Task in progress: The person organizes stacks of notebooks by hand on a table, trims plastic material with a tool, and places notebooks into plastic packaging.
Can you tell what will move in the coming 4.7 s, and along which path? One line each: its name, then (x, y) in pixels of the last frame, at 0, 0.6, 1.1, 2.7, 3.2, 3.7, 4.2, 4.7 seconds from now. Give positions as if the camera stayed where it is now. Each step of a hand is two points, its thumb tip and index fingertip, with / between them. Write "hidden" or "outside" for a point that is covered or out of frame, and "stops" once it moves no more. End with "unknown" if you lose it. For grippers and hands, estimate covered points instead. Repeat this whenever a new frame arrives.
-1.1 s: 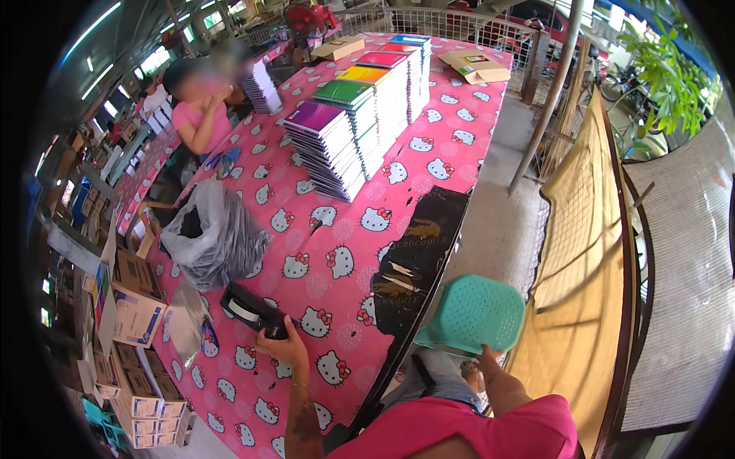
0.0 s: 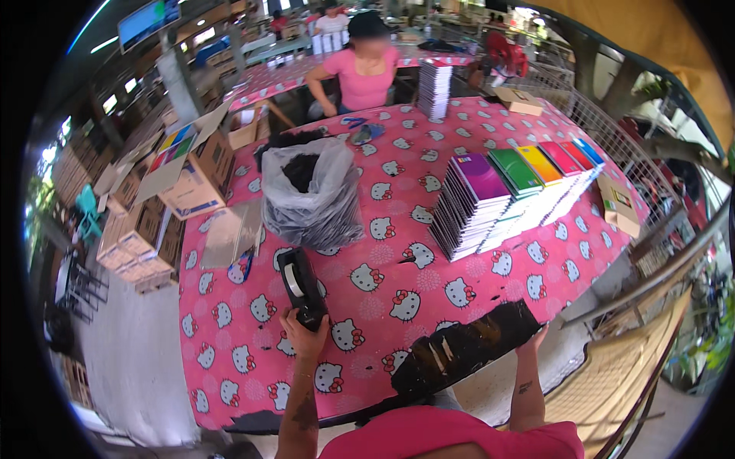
black tape dispenser: (301, 287) (305, 278) (303, 283) (303, 283) (303, 283) (303, 283) (299, 280) (289, 272)
stack of clear plastic sleeves: (230, 235) (230, 235) (229, 232) (411, 312) (411, 312) (411, 312) (398, 313) (403, 316)
left hand: (325, 318)/(297, 308) (321, 304)/(299, 302) (241, 255)/(235, 251) unknown
right hand: (549, 324)/(533, 316) (559, 314)/(542, 310) (561, 311)/(550, 320) (685, 352)/(713, 283) (690, 315)/(698, 282) (690, 285)/(688, 265) (417, 305)/(424, 276) (418, 312)/(429, 291)

